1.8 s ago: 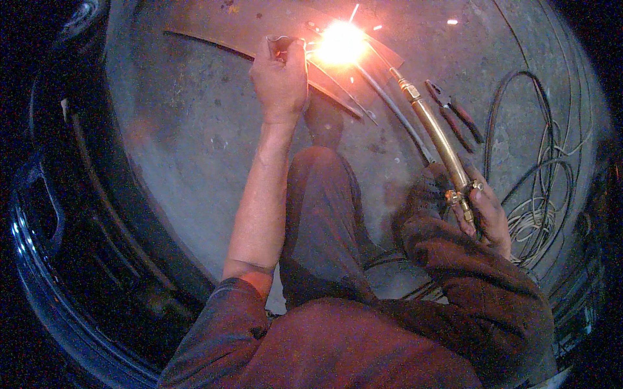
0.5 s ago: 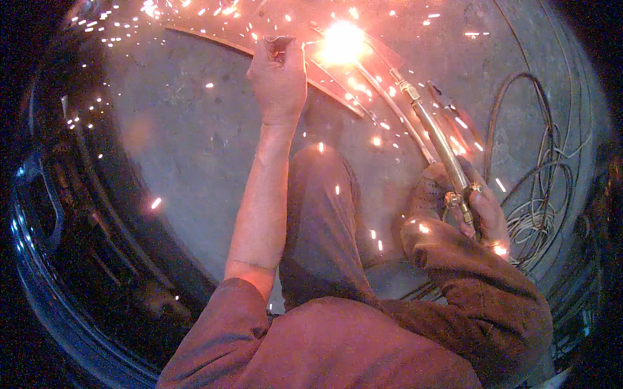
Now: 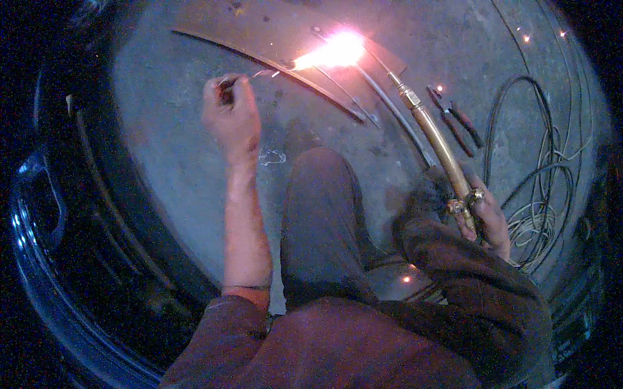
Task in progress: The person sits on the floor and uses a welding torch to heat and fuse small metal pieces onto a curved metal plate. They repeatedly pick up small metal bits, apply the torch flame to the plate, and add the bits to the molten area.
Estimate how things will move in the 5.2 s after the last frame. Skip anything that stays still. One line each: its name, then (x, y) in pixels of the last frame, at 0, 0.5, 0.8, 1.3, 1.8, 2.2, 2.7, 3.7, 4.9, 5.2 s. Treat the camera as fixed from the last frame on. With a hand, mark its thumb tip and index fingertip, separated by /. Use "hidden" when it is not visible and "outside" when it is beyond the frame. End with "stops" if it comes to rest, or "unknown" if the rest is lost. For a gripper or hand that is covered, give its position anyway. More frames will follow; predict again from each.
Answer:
brass welding torch: (436, 136) (440, 134) (448, 128) (447, 127) (445, 131) (446, 128) (444, 125) (443, 132) stops
thin bent filler wire: (247, 77) (245, 157) (238, 159) (238, 159) (238, 159) (238, 159) (243, 151) outside outside outside
long steel rod with ring end: (386, 100) (386, 100) (386, 100) (376, 89) (376, 87) (382, 89) stops
left hand: (242, 83)/(238, 84) (269, 148)/(264, 141) (392, 136)/(403, 126) (401, 131)/(411, 124) (399, 126)/(399, 113) (297, 124)/(294, 116) (254, 140)/(247, 135) outside outside outside
right hand: (480, 196)/(458, 172) (479, 200)/(464, 168) (481, 195)/(468, 167) (483, 201)/(469, 163) (482, 205)/(463, 171) (484, 198)/(468, 169) (481, 199)/(469, 168) (485, 193)/(461, 175) stops

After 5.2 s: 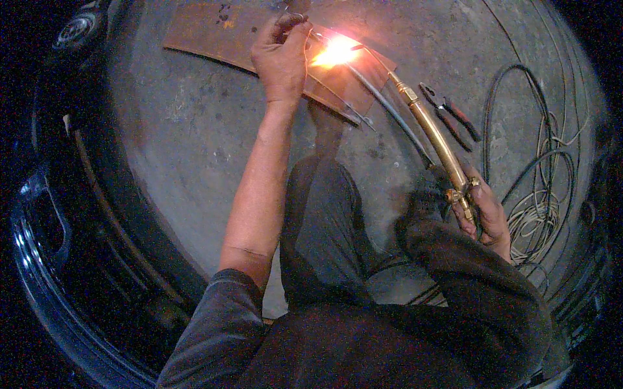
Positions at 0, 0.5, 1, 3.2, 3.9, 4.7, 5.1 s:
left hand: (304, 24)/(302, 21) (300, 27)/(297, 23) (302, 28)/(299, 24) (305, 35)/(303, 31) (302, 34)/(298, 32) (304, 38)/(299, 34) (303, 38)/(300, 34)

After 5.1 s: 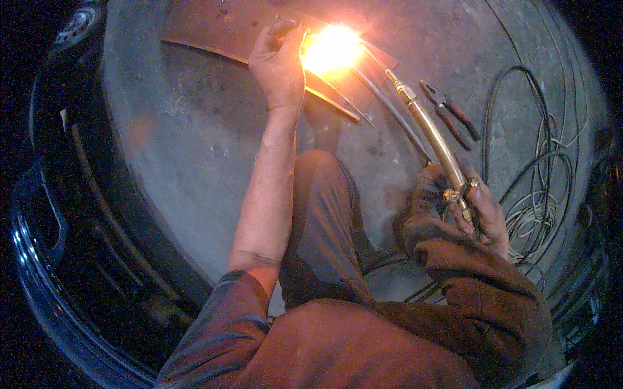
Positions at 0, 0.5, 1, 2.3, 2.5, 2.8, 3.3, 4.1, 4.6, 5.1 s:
thin bent filler wire: (302, 30) (302, 32) (303, 32) (303, 32) (301, 32) (285, 37) (263, 127) (272, 149) stops
left hand: (300, 31)/(296, 26) (300, 31)/(293, 28) (302, 33)/(296, 28) (299, 32)/(294, 29) (299, 33)/(293, 29) (280, 38)/(276, 33) (263, 119)/(258, 114) (411, 147)/(410, 143) (407, 149)/(413, 143) (409, 148)/(419, 141)

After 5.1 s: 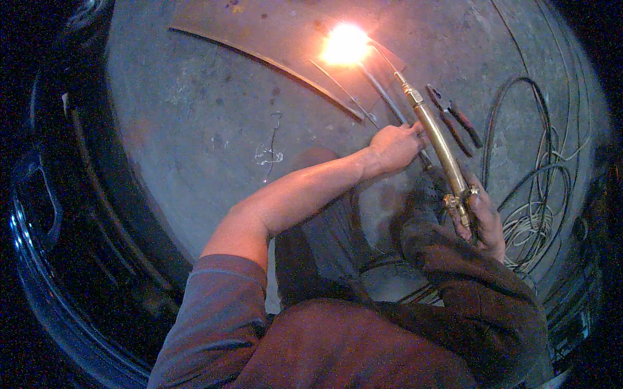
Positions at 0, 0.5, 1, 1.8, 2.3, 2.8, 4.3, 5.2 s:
thin bent filler wire: (272, 145) (272, 145) (276, 142) (245, 120) (268, 36) (308, 37) (317, 37) (314, 43)
left hand: (410, 151)/(420, 144) (408, 156)/(410, 148) (271, 138)/(261, 134) (243, 119)/(236, 116) (260, 34)/(255, 36) (308, 34)/(303, 37) (312, 40)/(308, 39) (312, 42)/(308, 42)

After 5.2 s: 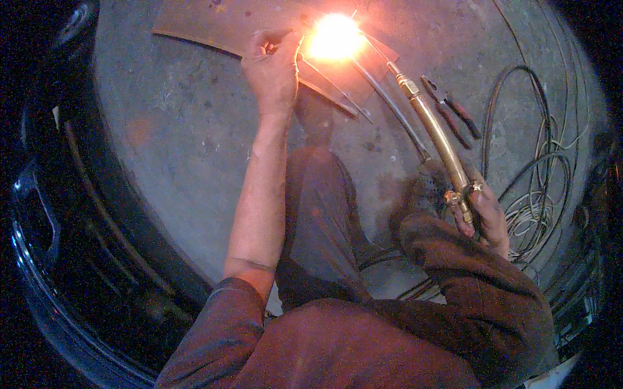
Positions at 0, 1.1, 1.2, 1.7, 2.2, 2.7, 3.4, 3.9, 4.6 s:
thin bent filler wire: (298, 34) (214, 137) (207, 124) (266, 44) (271, 45) (272, 49) (277, 49) stops
left hand: (296, 34)/(293, 34) (204, 146)/(208, 144) (196, 135)/(198, 134) (258, 45)/(259, 49) (263, 42)/(258, 45) (265, 46)/(258, 46) (271, 44)/(264, 49) stops
right hand: (478, 189)/(460, 165) (491, 181)/(471, 168) (497, 180)/(474, 169) (490, 180)/(471, 163) (480, 194)/(472, 163) (475, 196)/(465, 160) stops

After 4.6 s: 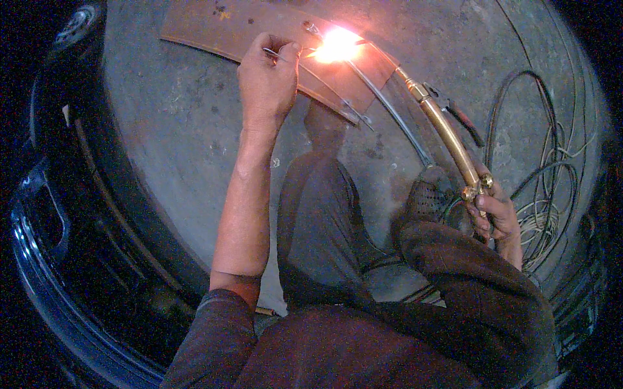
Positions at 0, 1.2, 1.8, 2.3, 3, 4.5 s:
left hand: (294, 46)/(287, 48) (296, 48)/(289, 49) (298, 50)/(291, 51) (297, 52)/(290, 53) (287, 54)/(282, 55) (267, 152)/(259, 151)

